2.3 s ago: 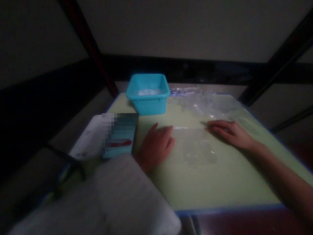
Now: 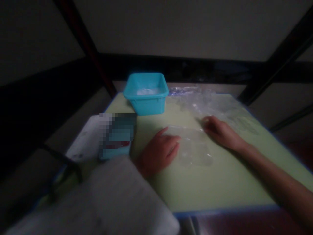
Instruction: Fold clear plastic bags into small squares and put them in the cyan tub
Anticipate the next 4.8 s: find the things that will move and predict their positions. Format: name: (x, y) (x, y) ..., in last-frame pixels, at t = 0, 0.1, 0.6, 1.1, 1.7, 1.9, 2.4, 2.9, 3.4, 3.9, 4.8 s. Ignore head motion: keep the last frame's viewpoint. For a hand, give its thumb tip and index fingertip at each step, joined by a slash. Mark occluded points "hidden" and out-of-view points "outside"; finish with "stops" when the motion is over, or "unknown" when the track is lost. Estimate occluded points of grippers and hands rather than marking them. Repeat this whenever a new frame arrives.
clear plastic bag: (189, 146) (188, 145) (185, 145) (179, 142) (180, 140) (180, 140) (180, 140) (180, 140) (179, 139) (183, 139) (180, 138)
left hand: (177, 145)/(181, 146) (177, 145)/(180, 146) (173, 141)/(175, 143) (170, 138)/(175, 134) (168, 137)/(171, 134) (168, 138)/(171, 135) (168, 138)/(171, 134) (168, 138)/(171, 135) (166, 135)/(168, 129) (184, 143)/(183, 128) (179, 146)/(174, 129)
right hand: (207, 130)/(203, 124) (207, 131)/(204, 126) (211, 140)/(210, 138) (207, 161)/(207, 160) (198, 157)/(190, 130) (202, 160)/(191, 130) (195, 159)/(187, 129) (198, 161)/(187, 129) (198, 162)/(190, 129) (187, 155)/(184, 126) (185, 156)/(184, 129)

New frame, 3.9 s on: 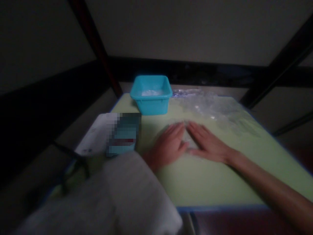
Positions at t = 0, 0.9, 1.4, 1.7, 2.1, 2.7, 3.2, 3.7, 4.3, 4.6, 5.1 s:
clear plastic bag: (185, 139) (182, 138) (182, 137) (187, 137) (181, 135) (183, 137) (184, 138) (180, 138) (178, 133) (179, 133) (181, 139)
left hand: (186, 143)/(185, 128) (180, 146)/(176, 129) (185, 144)/(178, 125) (193, 141)/(186, 125) (184, 138)/(176, 122) (187, 142)/(180, 123) (186, 148)/(184, 130) (177, 152)/(173, 130) (186, 172)/(192, 148) (180, 172)/(189, 149) (180, 166)/(184, 140)

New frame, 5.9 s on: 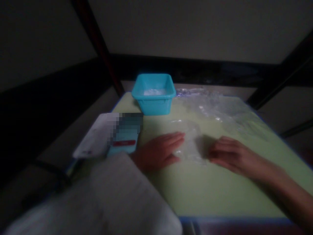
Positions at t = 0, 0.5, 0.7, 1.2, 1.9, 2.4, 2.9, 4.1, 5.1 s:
right hand: (212, 162)/(210, 162) (212, 170)/(210, 173) (215, 173)/(215, 179) (213, 167)/(213, 172) (211, 168)/(212, 174) (212, 162)/(212, 164) (207, 163)/(201, 154) (208, 158)/(198, 151) (212, 162)/(199, 155)

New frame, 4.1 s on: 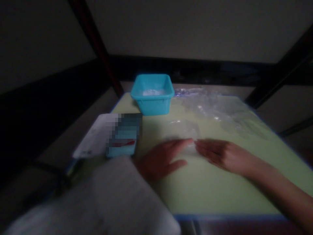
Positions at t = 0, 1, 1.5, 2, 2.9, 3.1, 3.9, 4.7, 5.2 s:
clear plastic bag: (183, 136) (184, 140) (185, 137) (186, 134) (187, 138) (187, 138) (186, 137) (190, 138) (192, 138)
left hand: (188, 164)/(193, 143) (177, 138)/(182, 145) (175, 129)/(180, 139) (173, 125)/(177, 136) (170, 134)/(171, 132) (169, 133)/(170, 131) (168, 134)/(168, 127) (185, 145)/(187, 132) (203, 152)/(191, 132)
right hand: (207, 157)/(196, 150) (210, 161)/(198, 154) (210, 147)/(200, 146) (206, 130)/(212, 141) (203, 133)/(201, 137) (202, 132)/(200, 127) (202, 136)/(197, 129) (197, 152)/(194, 129) unknown

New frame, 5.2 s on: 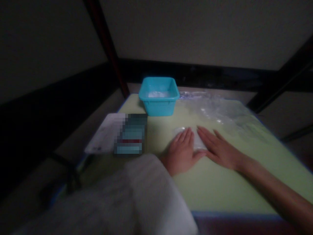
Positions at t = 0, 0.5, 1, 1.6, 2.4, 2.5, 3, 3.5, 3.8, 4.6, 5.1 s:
left hand: (206, 152)/(194, 133) (189, 150)/(182, 132) (181, 151)/(182, 131) (175, 143)/(182, 132) (189, 154)/(193, 150) (189, 154)/(193, 150) (190, 157)/(197, 146) (190, 158)/(196, 146) (190, 154)/(190, 137) (183, 149)/(182, 131) (180, 147)/(182, 130)

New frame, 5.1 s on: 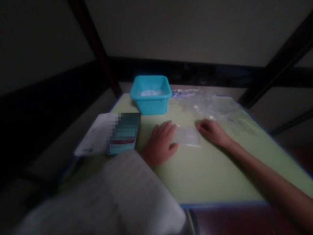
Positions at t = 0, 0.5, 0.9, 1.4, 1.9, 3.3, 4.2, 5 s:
clear plastic bag: (185, 136) (183, 136) (187, 138) (181, 134) (180, 134) (182, 135) (185, 142) (183, 138)
left hand: (175, 145)/(176, 128) (167, 135)/(169, 122) (182, 148)/(190, 135) (193, 171)/(198, 150) (193, 171)/(198, 150) (188, 159)/(195, 144) (184, 151)/(189, 148) (197, 198)/(202, 171)
right hand: (198, 128)/(200, 132) (200, 139)/(203, 142) (202, 138)/(204, 140) (206, 142)/(204, 143) (203, 142)/(204, 144) (203, 142)/(206, 145) (197, 165)/(200, 167) (197, 185)/(178, 156)

